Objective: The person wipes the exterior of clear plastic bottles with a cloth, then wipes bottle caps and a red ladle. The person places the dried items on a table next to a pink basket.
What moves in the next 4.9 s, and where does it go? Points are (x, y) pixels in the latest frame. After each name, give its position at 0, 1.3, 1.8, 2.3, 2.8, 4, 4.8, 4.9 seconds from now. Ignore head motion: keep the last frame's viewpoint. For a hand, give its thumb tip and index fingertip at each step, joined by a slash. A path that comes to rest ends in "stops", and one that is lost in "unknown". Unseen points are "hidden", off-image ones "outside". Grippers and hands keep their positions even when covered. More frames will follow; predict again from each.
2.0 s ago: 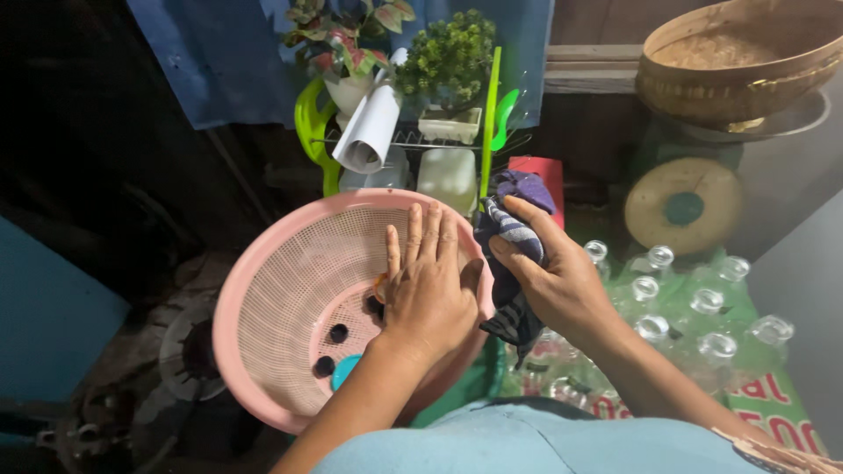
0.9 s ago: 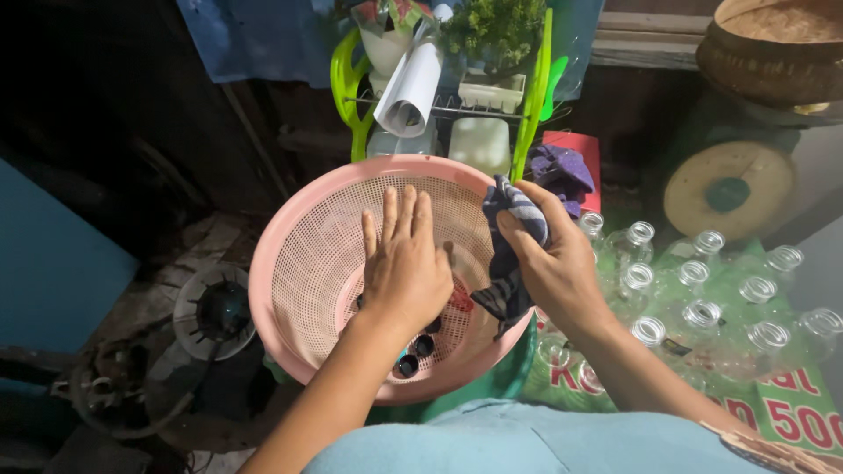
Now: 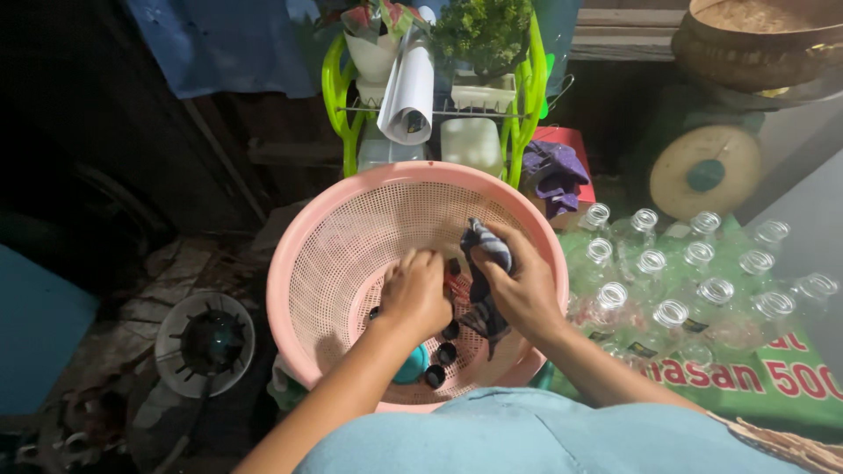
dark blue plaid cloth: (483, 279) (482, 317) (476, 344) (477, 345) (509, 289) (529, 257) (546, 263) (558, 253)
round teal plastic lid: (411, 365) (406, 372) (413, 346) (423, 303) (436, 253) (477, 221) (502, 214) (503, 215)
left hand: (439, 294)/(437, 258) (422, 379)/(420, 344) (414, 381)/(421, 356) (418, 387)/(432, 334) (420, 224)/(448, 241) (455, 185)/(494, 197) (477, 179)/(510, 191) (479, 179)/(512, 190)
right hand: (477, 256)/(486, 226) (456, 285)/(466, 270) (442, 320)/(448, 296) (441, 320)/(448, 292) (489, 235)/(491, 235) (506, 249)/(502, 224) (520, 266)/(517, 236) (532, 251)/(529, 224)

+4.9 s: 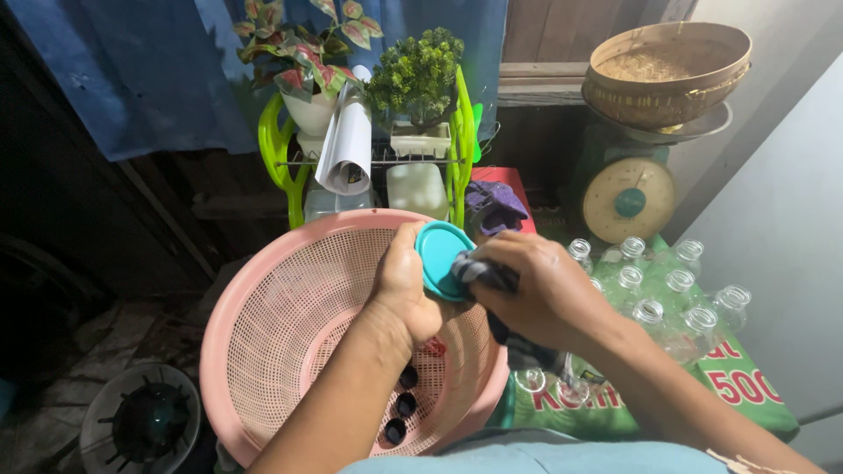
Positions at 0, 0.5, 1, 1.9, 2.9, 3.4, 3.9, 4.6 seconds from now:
dark blue plaid cloth: (501, 292) (468, 284) (492, 284) (484, 292) (466, 289) (514, 279) (462, 269) (481, 237)
round teal plastic lid: (445, 261) (447, 288) (441, 261) (435, 258) (435, 249) (455, 252) (462, 269) (472, 294)
left hand: (423, 224)/(456, 232) (438, 228)/(478, 234) (419, 223)/(450, 232) (414, 222)/(448, 230) (425, 212)/(460, 231) (432, 224)/(452, 231) (418, 208)/(473, 217) (462, 236)/(493, 224)
right hand: (476, 293)/(472, 266) (453, 274)/(443, 238) (476, 289)/(470, 261) (465, 301)/(455, 272) (445, 319)/(441, 258) (492, 246)/(490, 213) (447, 242)/(454, 207) (477, 204)/(479, 185)

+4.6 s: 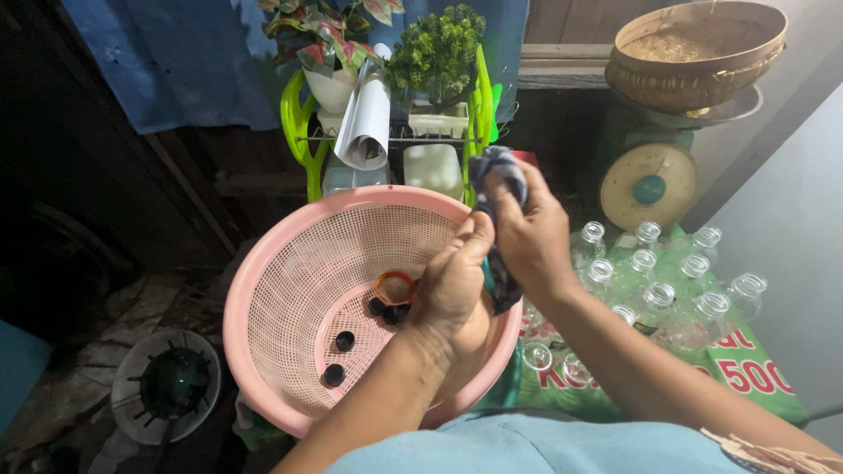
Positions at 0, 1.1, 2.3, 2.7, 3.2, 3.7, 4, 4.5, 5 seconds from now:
dark blue plaid cloth: (498, 217) (482, 231) (473, 316) (487, 317) (500, 320) (494, 290) (554, 305) (608, 315) (647, 315)
round teal plastic lid: (487, 273) (444, 240) (480, 237) (490, 248) (517, 237) (642, 219) (659, 243) (727, 256) (816, 308)
left hand: (480, 214)/(510, 205) (449, 213)/(461, 190) (456, 180)/(481, 216) (470, 204)/(449, 224) (477, 189)/(476, 221) (500, 200)/(488, 209) (562, 218)/(552, 219) (634, 232)/(625, 248) (681, 238)/(669, 252)
right hand: (495, 183)/(497, 165) (487, 177)/(484, 168) (476, 260)/(465, 223) (518, 219)/(478, 238) (543, 232)/(536, 236) (665, 221)/(659, 219) (684, 250)/(674, 245) (759, 263)/(736, 267) outside/(835, 335)

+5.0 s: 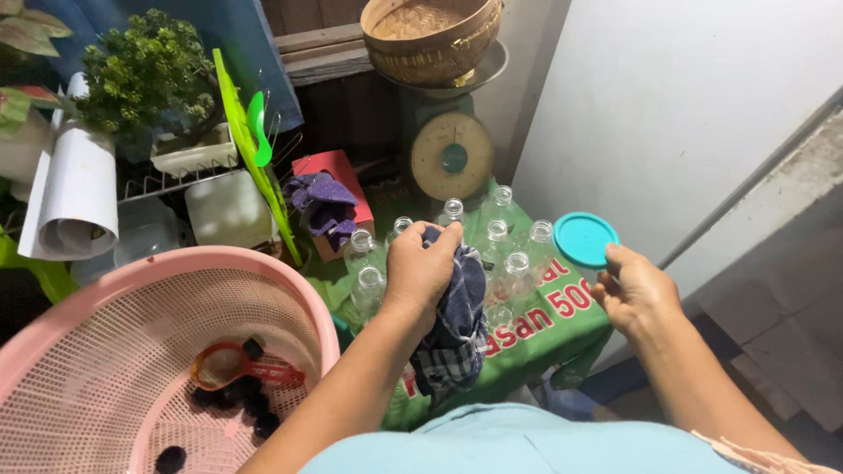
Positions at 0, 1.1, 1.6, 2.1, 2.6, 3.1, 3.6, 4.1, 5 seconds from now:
dark blue plaid cloth: (452, 313) (563, 302) (579, 282) (460, 299) (299, 349) (163, 421) (111, 445) (111, 449) (204, 359)
round teal plastic lid: (586, 240) (556, 302) (554, 306) (551, 313) stops
small red strainer ladle: (240, 367) (240, 367) (240, 367) (240, 367) (240, 367) (240, 367) (240, 367) (252, 350) (151, 280)
left hand: (457, 226)/(454, 241) (558, 271)/(540, 258) (559, 235)/(538, 226) (368, 259)/(359, 261) (213, 349)/(228, 353) (135, 378)/(161, 374) (68, 406)/(99, 398) (63, 412)/(98, 403) (136, 286)/(211, 296)
right hand: (612, 250)/(608, 253) (572, 305)/(574, 303) (603, 198)/(577, 191) (444, 237)/(429, 231) (297, 284)/(289, 275) (223, 343)/(233, 341) (286, 384)/(297, 374) (287, 397)/(302, 380) (248, 314)/(227, 292)

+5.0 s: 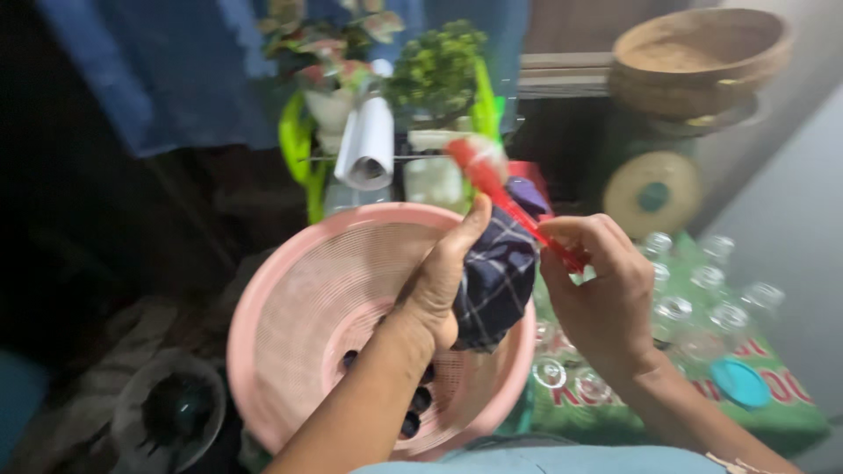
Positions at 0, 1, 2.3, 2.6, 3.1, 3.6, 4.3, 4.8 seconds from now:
dark blue plaid cloth: (495, 274) (794, 322) (841, 205) (824, 215) (804, 200) (797, 237) (803, 240) (827, 277)
small red strainer ladle: (507, 200) (808, 228) (788, 198) (800, 249) (781, 245) (780, 203) (791, 203) (812, 218)
left hand: (478, 204)/(513, 231) (736, 228)/(742, 240) (779, 249)/(785, 238) (773, 266)/(794, 249) (765, 278)/(772, 257) (749, 249)/(768, 239) (748, 248)/(770, 225) (766, 230)/(753, 220)
right hand: (546, 251)/(544, 228) (790, 338)/(803, 278) (820, 215)/outside (819, 194)/(825, 175) (785, 205)/(804, 177) (792, 223)/(805, 199) (794, 231)/(814, 210) outside/(829, 221)

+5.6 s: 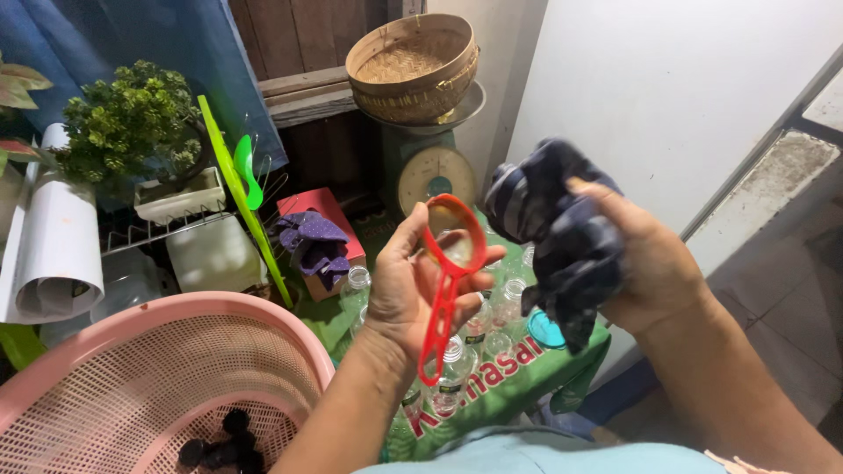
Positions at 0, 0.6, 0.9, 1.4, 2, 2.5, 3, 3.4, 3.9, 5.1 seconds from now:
dark blue plaid cloth: (560, 234) (518, 282) (554, 236) (498, 274) (490, 257) (544, 259) (497, 276) (536, 277) (535, 254) (410, 225)
small red strainer ladle: (449, 267) (465, 270) (435, 264) (460, 272) (458, 273) (449, 272) (463, 283) (463, 259) (470, 269) (480, 271)
left hand: (421, 200)/(465, 226) (457, 208)/(484, 195) (415, 194)/(462, 195) (446, 203)/(473, 198) (439, 204)/(472, 194) (427, 204)/(470, 201) (448, 215)/(474, 206) (479, 217)/(480, 189) (501, 260)/(479, 192) (379, 191)/(405, 187)
right hand: (573, 190)/(543, 179) (482, 242)/(467, 228) (552, 179)/(518, 196) (469, 253)/(453, 220) (476, 250)/(465, 213) (544, 207)/(511, 210) (485, 265)/(463, 233) (514, 213)/(486, 224) (526, 221)/(523, 200) (492, 297)/(470, 289)

